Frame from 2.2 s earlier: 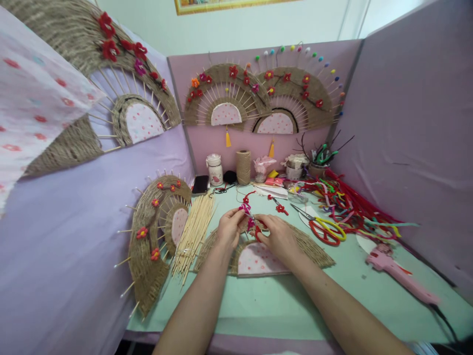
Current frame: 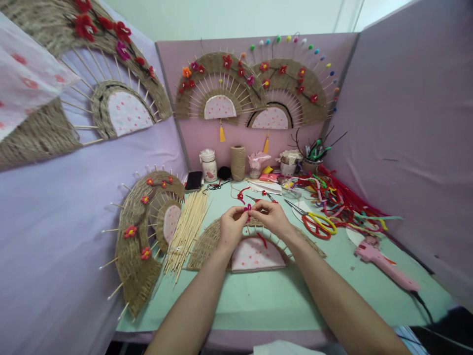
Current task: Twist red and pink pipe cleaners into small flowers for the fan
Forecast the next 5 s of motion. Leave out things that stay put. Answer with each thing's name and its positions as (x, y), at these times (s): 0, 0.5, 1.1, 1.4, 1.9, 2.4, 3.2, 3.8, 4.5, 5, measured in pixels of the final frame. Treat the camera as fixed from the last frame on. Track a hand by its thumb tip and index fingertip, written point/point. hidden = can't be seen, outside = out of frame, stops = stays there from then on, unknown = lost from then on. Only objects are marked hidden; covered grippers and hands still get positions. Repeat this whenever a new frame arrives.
right hand: (249, 211)/(251, 214) (251, 209)/(258, 214) (257, 209)/(249, 207) (253, 216)/(251, 215) (253, 210)/(257, 212) (250, 207)/(249, 211) (250, 206)/(248, 212) (254, 216)/(253, 215) (254, 216)/(258, 221) (253, 210)/(258, 212)

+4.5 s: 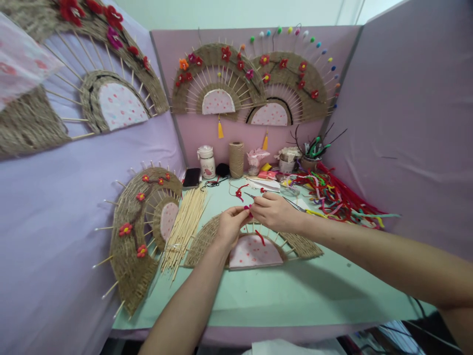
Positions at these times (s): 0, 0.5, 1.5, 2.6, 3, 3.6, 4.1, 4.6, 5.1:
left hand: (252, 209)/(249, 210) (254, 210)/(250, 208) (254, 212)/(251, 208) (251, 213)/(251, 204) stops
right hand: (252, 214)/(257, 219) (252, 208)/(256, 210) (257, 208)/(255, 206) (252, 214)/(251, 214) (252, 215)/(250, 217) (255, 213)/(253, 214) stops

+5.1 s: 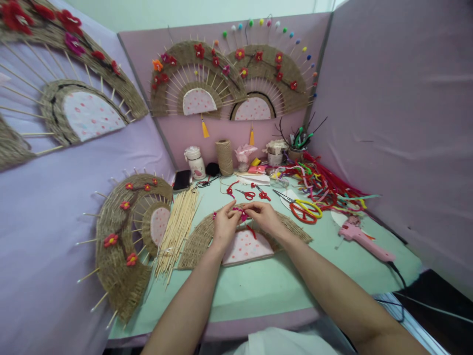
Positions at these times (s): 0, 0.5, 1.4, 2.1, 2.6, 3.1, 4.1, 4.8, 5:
left hand: (243, 211)/(237, 200) (236, 207)/(232, 199) (236, 206)/(235, 199) (241, 210)/(241, 207) (245, 212)/(243, 210) (247, 215)/(246, 212) (242, 210)/(241, 208) stops

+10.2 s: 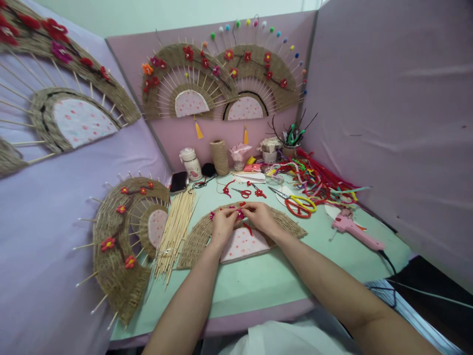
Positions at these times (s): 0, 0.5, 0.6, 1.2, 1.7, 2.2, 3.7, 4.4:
right hand: (243, 210)/(239, 211) (245, 206)/(241, 208) (245, 205)/(241, 207) (241, 209)/(238, 207) (241, 211)/(238, 214) (239, 212)/(237, 211) (243, 207)/(241, 210) (242, 203)/(243, 202)

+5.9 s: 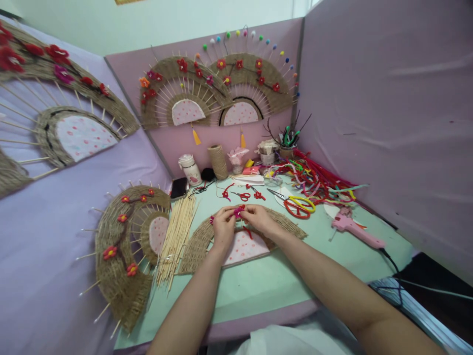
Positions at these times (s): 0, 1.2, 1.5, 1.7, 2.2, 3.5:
magenta pipe cleaner flower: (238, 211) (238, 214) (226, 209) (219, 206) (215, 208) (215, 197)
left hand: (235, 214)/(240, 210) (238, 213)/(240, 213) (225, 208)/(226, 209) (216, 205)/(217, 204) (191, 205)/(189, 202) (213, 199)/(214, 195)
right hand: (240, 212)/(245, 219) (241, 215)/(242, 221) (243, 207)/(244, 213) (242, 209)/(243, 215) (244, 208)/(245, 214) (252, 204)/(251, 209)

